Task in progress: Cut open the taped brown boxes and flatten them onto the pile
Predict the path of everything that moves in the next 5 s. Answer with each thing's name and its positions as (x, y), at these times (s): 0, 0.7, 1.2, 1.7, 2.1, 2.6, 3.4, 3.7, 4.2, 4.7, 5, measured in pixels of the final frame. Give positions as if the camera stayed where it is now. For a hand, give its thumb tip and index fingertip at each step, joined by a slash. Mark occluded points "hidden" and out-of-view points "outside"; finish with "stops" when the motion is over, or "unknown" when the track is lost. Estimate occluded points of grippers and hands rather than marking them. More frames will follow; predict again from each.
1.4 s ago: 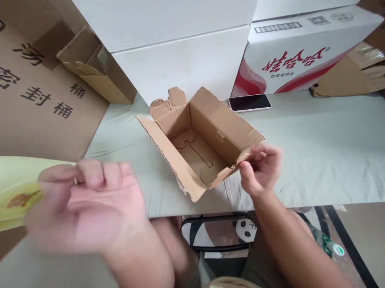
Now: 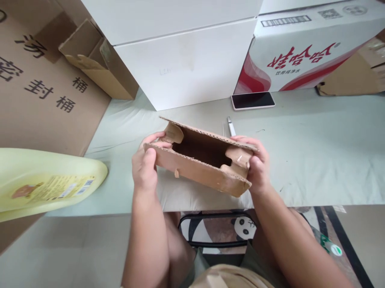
small taped brown box: (202, 157) (204, 157) (186, 139) (203, 121) (205, 144) (190, 160) (195, 164) (207, 170) (207, 172) stops
white utility knife: (232, 129) (232, 129) (232, 129) (232, 129) (232, 129) (232, 129) (236, 138) (239, 135) (212, 156) (210, 165) (215, 165)
left hand: (151, 148)/(166, 146) (163, 144)/(169, 139) (136, 144)/(139, 137) (168, 141)/(181, 157) (177, 149)/(177, 154) (162, 144)/(151, 129) (168, 145)/(158, 132) (179, 147)/(170, 134) (182, 147)/(176, 133) (185, 151)/(180, 135) (186, 151)/(180, 134)
right hand: (249, 155)/(235, 145) (243, 150)/(237, 146) (240, 143)/(227, 142) (226, 159)/(219, 134) (239, 150)/(230, 144) (221, 167)/(213, 158) (235, 155)/(232, 148) (253, 141)/(245, 133) (229, 167)/(213, 165) (227, 181)/(206, 173) (232, 184)/(210, 177)

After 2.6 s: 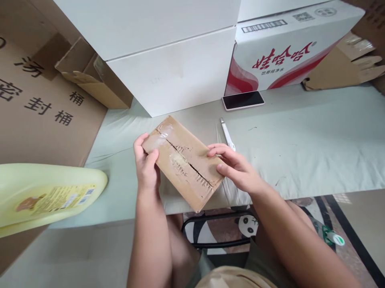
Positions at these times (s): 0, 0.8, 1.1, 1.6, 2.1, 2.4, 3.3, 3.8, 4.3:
small taped brown box: (185, 162) (191, 166) (203, 170) (203, 172) stops
white utility knife: (227, 135) (230, 137) (230, 135) (199, 157) (199, 165) (204, 165) (207, 165) (203, 168) (201, 165)
left hand: (158, 149)/(147, 136) (163, 149)/(153, 138) (173, 151)/(165, 138) (176, 150)/(170, 138) (180, 154)/(174, 139) stops
right hand: (214, 166)/(206, 159) (230, 154)/(227, 147) (244, 139)/(236, 133) (219, 165)/(203, 165) (219, 178)/(199, 173) (223, 181)/(202, 176) (224, 182)/(205, 178) (218, 186)/(201, 179) (220, 187)/(203, 182)

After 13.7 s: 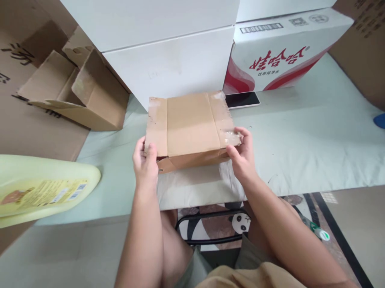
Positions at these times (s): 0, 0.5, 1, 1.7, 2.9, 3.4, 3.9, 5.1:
small taped brown box: (191, 130) (187, 154) (185, 153) (180, 145) (206, 104) outside (329, 64) (329, 64)
small taped brown box: (81, 93) (81, 93) (81, 93) (81, 93) (81, 93) (81, 93) (81, 93) (95, 93)
right hand: (223, 144)/(233, 132) (232, 141)/(228, 143) (241, 133)/(239, 144) (224, 142)/(227, 146) (280, 130)/(260, 131) outside (330, 88)/(336, 89) (90, 128)/(87, 127)

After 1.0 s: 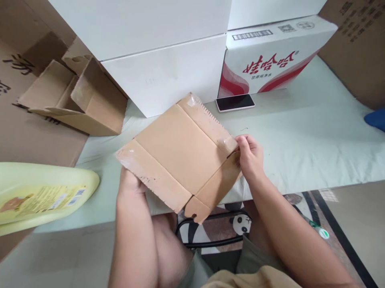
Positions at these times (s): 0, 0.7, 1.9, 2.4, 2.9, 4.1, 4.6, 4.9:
small taped brown box: (183, 156) (179, 148) (202, 107) outside (320, 67) stops
small taped brown box: (81, 99) (81, 99) (81, 99) (81, 99) (81, 99) (94, 99) (162, 149) (168, 144)
left hand: (141, 144)/(146, 144) (150, 146)/(149, 143) (313, 282)/(297, 264) outside outside/(332, 222) (117, 281)/(135, 246) (246, 270)/(234, 261) (224, 238)/(222, 223)
right hand: (236, 135)/(236, 145) (221, 144)/(224, 147) (273, 131)/(255, 132) outside (321, 90)/(327, 90) (90, 134)/(86, 132) (181, 170)/(179, 177) (204, 156)/(210, 162)

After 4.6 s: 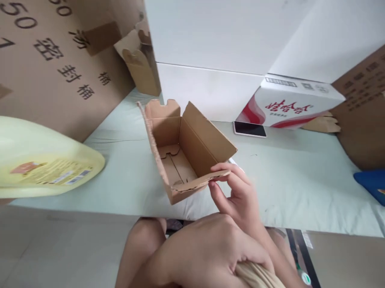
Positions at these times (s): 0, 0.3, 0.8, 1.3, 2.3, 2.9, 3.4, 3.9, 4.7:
small taped brown box: (183, 152) (200, 147) (206, 157) (201, 169) (208, 151) (195, 175) (194, 174) (206, 181) (241, 190)
left hand: outside/(248, 282) (259, 253)/(244, 239) (158, 151)/(161, 137) (170, 156)/(167, 149) unknown
right hand: (212, 178)/(210, 183) (232, 170)/(238, 178) (245, 176)/(252, 179) (243, 177)/(235, 170) (245, 183)/(232, 158) (222, 189)/(216, 183) (225, 187)/(217, 186) (240, 175)/(229, 167) (248, 167)/(237, 155)

